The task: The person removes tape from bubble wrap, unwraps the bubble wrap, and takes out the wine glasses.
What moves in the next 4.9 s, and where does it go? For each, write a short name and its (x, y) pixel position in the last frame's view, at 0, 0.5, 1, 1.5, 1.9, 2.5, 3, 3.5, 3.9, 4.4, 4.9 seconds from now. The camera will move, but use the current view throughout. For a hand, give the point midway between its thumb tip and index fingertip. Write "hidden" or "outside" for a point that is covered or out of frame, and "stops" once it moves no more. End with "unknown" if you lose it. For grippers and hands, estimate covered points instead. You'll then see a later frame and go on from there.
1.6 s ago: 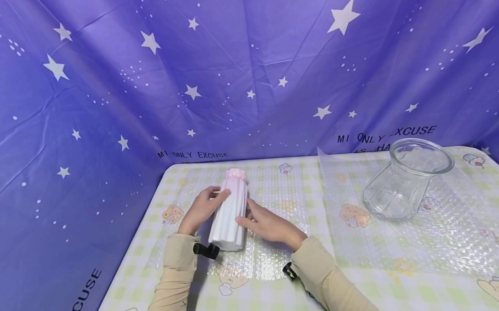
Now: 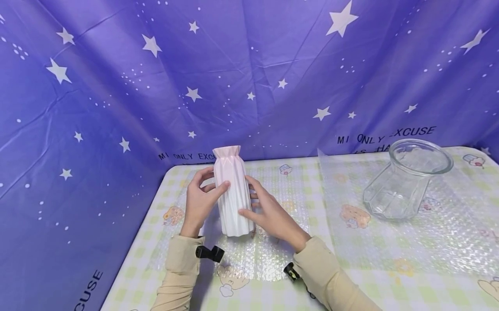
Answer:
pink and white ribbed vase: (233, 192) (233, 187) (234, 184) (236, 182) (237, 182) (236, 184) stops
left hand: (228, 175) (227, 173) (230, 175) (235, 178) (236, 180) (235, 182) (233, 181) (231, 180) (230, 179) (224, 175) (213, 170)
right hand: (248, 193) (249, 190) (252, 188) (254, 187) (255, 187) (254, 187) (252, 189) (252, 189) (252, 191) (254, 189) (255, 184)

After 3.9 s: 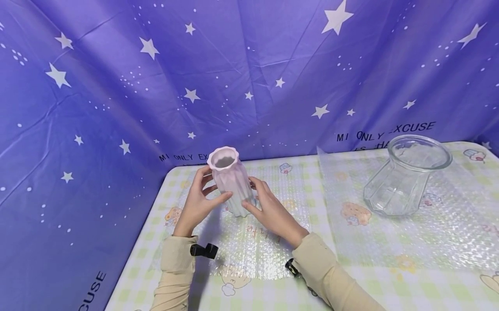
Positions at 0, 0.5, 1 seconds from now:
left hand: (229, 179) (223, 175) (212, 170)

